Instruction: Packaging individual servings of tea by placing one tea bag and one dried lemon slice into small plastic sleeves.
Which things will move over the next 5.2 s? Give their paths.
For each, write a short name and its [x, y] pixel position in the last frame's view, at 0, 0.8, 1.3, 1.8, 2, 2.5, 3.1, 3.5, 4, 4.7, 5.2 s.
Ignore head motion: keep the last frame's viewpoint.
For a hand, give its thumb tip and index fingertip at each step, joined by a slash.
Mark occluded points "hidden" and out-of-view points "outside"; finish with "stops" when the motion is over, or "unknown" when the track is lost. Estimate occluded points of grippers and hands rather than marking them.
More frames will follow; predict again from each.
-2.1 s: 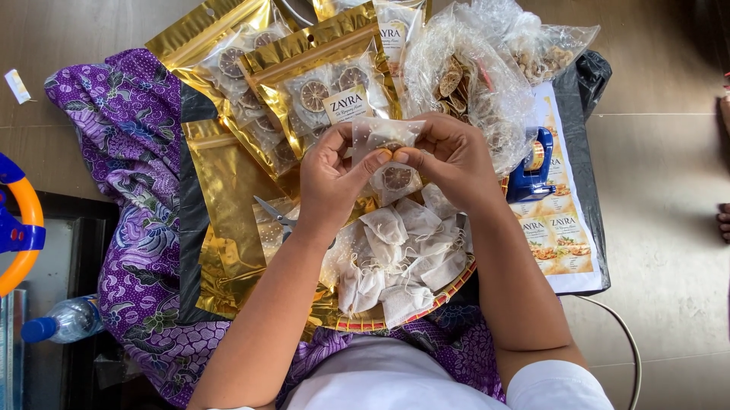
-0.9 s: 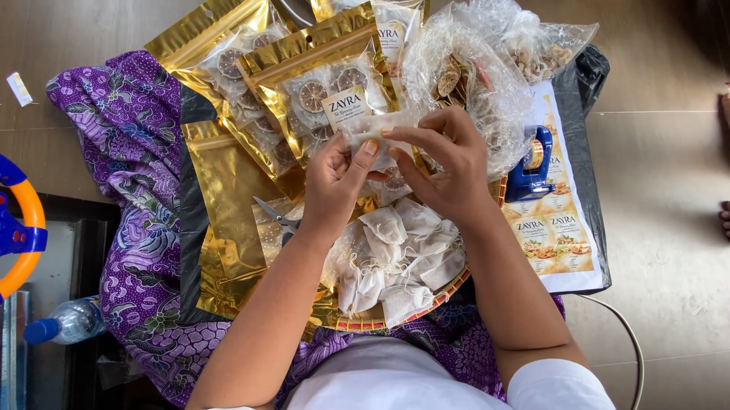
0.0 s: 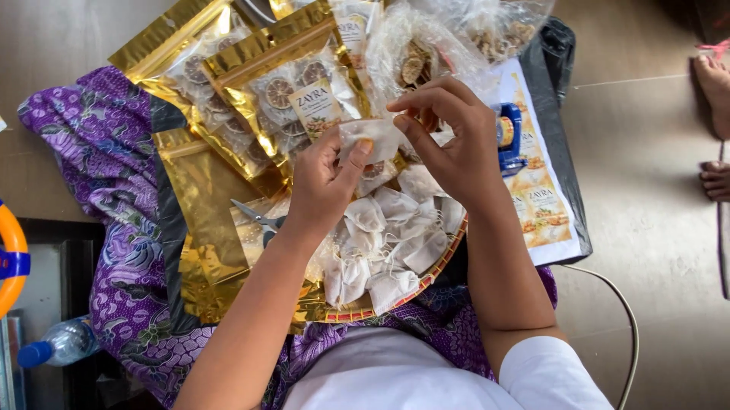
filled clear plastic sleeve: [372, 139] [515, 214] [516, 217] [513, 217] [514, 215] [510, 185] [359, 125] [343, 117] [353, 124] [356, 127] [360, 130]
strip of clear tape: hidden hidden hidden [527, 154] [530, 166] [531, 171] [393, 131] hidden hidden hidden hidden
left hand: [363, 144]/[368, 137] [517, 211]/[511, 197] [515, 216]/[504, 203] [513, 214]/[502, 206] [513, 213]/[503, 204] [506, 180]/[492, 169] [349, 125]/[357, 101] [333, 131]/[339, 100] [341, 138]/[351, 106] [343, 144]/[355, 109] [346, 146]/[358, 111]
right hand: [397, 112]/[392, 107] [524, 153]/[517, 164] [534, 153]/[523, 164] [534, 166]/[527, 175] [531, 171]/[525, 180] [529, 168]/[529, 176] [397, 141]/[400, 133] [349, 156]/[386, 65] [356, 149]/[389, 70] [358, 147]/[385, 71] [361, 147]/[384, 74]

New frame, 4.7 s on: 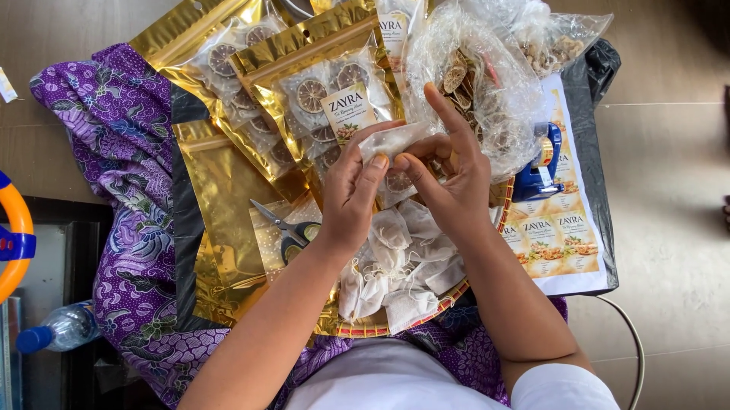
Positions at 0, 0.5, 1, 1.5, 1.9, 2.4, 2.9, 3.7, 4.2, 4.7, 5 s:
filled clear plastic sleeve: [392, 143] [396, 146] [382, 147] [391, 152] [393, 152] [401, 143] [429, 128] [363, 167] [356, 193] stops
dotted clear plastic sleeve: hidden hidden hidden hidden hidden hidden hidden hidden hidden [311, 256] [325, 225]
black and green scissors: [289, 230] [289, 230] [289, 230] [289, 230] [289, 230] [289, 230] [289, 230] [289, 230] [291, 228] [284, 215] [271, 221]
left hand: [381, 162]/[397, 127] [383, 165]/[399, 129] [376, 153]/[383, 139] [363, 146]/[386, 131] [356, 144]/[375, 140] [376, 145]/[385, 143] [355, 140]/[369, 115] [274, 134]/[280, 96] [306, 271]/[307, 229] [281, 260]/[292, 212] [276, 255]/[279, 206]
right hand: [394, 165]/[433, 90] [396, 165]/[431, 93] [382, 173]/[412, 97] [413, 143]/[417, 147] [420, 140]/[424, 146] [427, 133]/[431, 130] [420, 142]/[436, 122] [354, 194]/[356, 178] [322, 282]/[323, 258] [333, 262]/[329, 255] [350, 212]/[342, 209]

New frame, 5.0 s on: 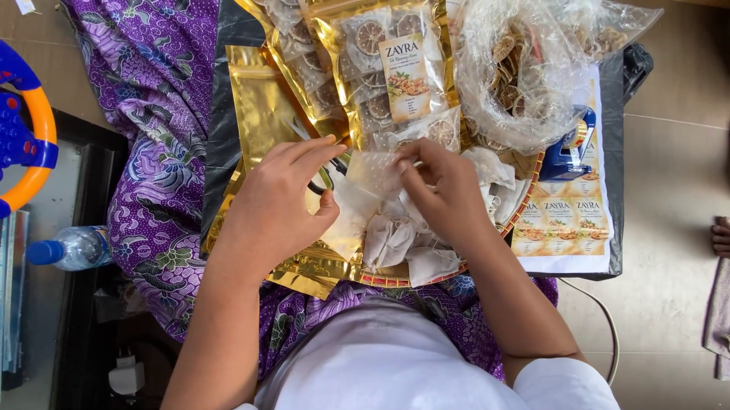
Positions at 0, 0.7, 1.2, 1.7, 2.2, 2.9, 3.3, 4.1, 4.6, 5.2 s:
dotted clear plastic sleeve: [374, 177] [398, 153] [385, 164] [412, 137] [457, 96] [461, 90] [449, 68] [455, 72] [451, 75] [462, 102]
black and green scissors: [319, 163] [335, 153] [340, 168] [344, 154] stops
white tea bag: hidden hidden hidden hidden hidden [501, 177] [501, 177] [488, 173] [517, 161] [527, 75]
left hand: [324, 196]/[338, 145] [312, 191]/[332, 146] [364, 213]/[362, 193] [369, 206]/[354, 199] [448, 157]/[427, 134] [457, 84]/[446, 57] [431, 86]/[424, 81] [438, 83]/[435, 94] [433, 94]/[431, 89] [460, 114]/[450, 110]
right hand: [403, 168]/[394, 164] [418, 157]/[426, 149] [407, 163]/[411, 152] [452, 121]/[458, 117] [493, 112]/[498, 112] [480, 91]/[523, 34] [480, 97]/[517, 39] [482, 183]/[490, 150] [519, 182]/[507, 131] [509, 91]/[562, 40]

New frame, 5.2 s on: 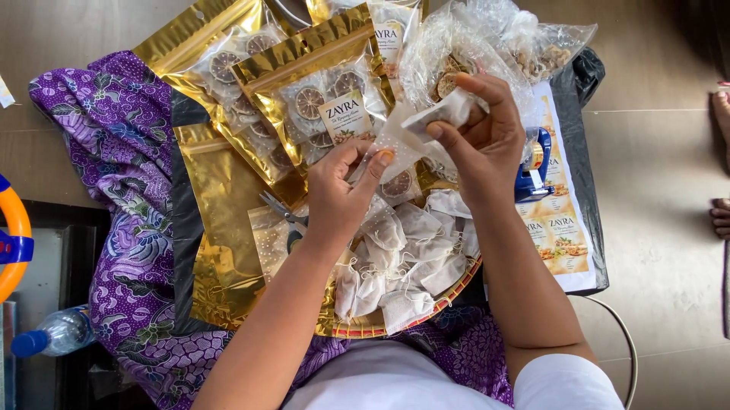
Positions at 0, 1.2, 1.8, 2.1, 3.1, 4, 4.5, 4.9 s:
dotted clear plastic sleeve: [390, 148] [385, 142] [382, 135] [385, 133] [397, 149] [381, 138] [399, 149] [394, 147]
white tea bag: [439, 116] [400, 132] [373, 142] [373, 142] [392, 164] [381, 147] [394, 155] [390, 155]
left hand: [390, 159]/[383, 156] [378, 148]/[382, 143] [377, 148]/[378, 134] [379, 147]/[380, 131] [386, 176]/[331, 97] [372, 156]/[361, 131] [387, 162]/[379, 143] [384, 162]/[377, 144]
right hand: [429, 131]/[460, 82] [403, 139]/[427, 112] [377, 155]/[389, 132] [379, 151]/[383, 135] [420, 139]/[404, 132] [503, 90]/[505, 78] [447, 143]/[453, 97] [472, 116]/[471, 90]

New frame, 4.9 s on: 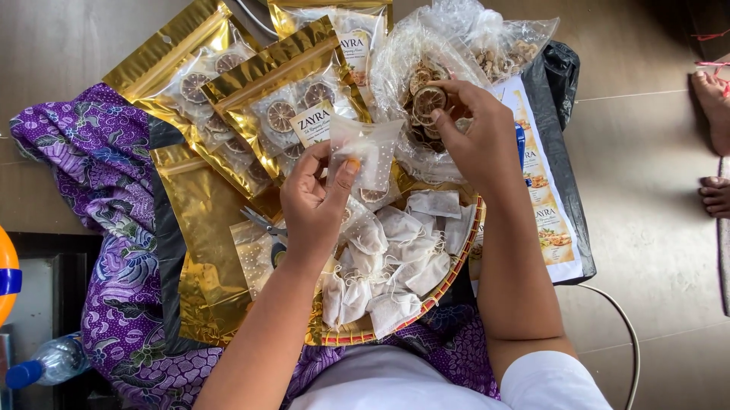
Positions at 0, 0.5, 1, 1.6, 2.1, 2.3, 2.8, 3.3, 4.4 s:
white tea bag: [360, 158] [360, 161] [358, 162] [356, 166] [358, 173] [354, 174] [352, 156] [347, 147] [342, 162]
dried lemon slice: [429, 104] [437, 89] [435, 103] [414, 122] [395, 129] [386, 138] [385, 141] [375, 139] [350, 164]
left hand: [354, 166]/[347, 148] [352, 170]/[344, 143] [352, 168]/[342, 143] [350, 163]/[348, 145] [360, 167]/[349, 145] [361, 164]/[352, 141] [348, 170]/[329, 121] [345, 161]/[324, 120] [352, 164]/[339, 133]
right hand: [439, 112]/[436, 87] [438, 107]/[444, 88] [442, 107]/[434, 94] [438, 106]/[420, 102] [404, 122]/[402, 97] [395, 140]/[389, 109] [388, 136]/[399, 103] [371, 151]/[388, 122] [368, 148]/[379, 118]

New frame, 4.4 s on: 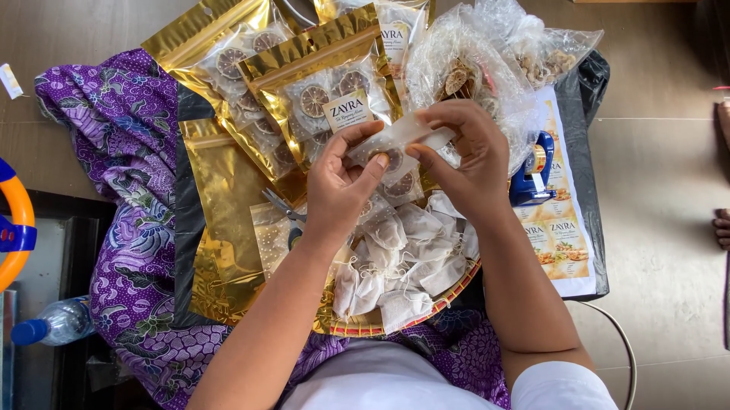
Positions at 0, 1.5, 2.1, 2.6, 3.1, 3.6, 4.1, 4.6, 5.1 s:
dotted clear plastic sleeve: [396, 143] [391, 144] [384, 168] [386, 166] [387, 139] [381, 149] [381, 151] [384, 150] [387, 152]
white tea bag: [378, 156] [389, 161] [384, 170] [386, 168] [384, 141] [381, 152] [383, 153] stops
dried lemon slice: [386, 158] [389, 162] [387, 174] [385, 170] hidden hidden hidden hidden hidden
left hand: [386, 159]/[377, 127] [369, 145]/[359, 152] [368, 152]/[354, 166] [370, 145]/[337, 137] [404, 170]/[390, 122] [368, 148]/[377, 129] [371, 151]/[377, 131] [374, 152]/[379, 134] [363, 151]/[381, 136]
right hand: [406, 144]/[422, 116] [413, 142]/[442, 123] [405, 152]/[416, 139] [413, 148]/[420, 141] [403, 157]/[404, 141] [409, 151]/[418, 129] [405, 143]/[400, 151] [407, 142]/[405, 149] [397, 152]/[410, 137]

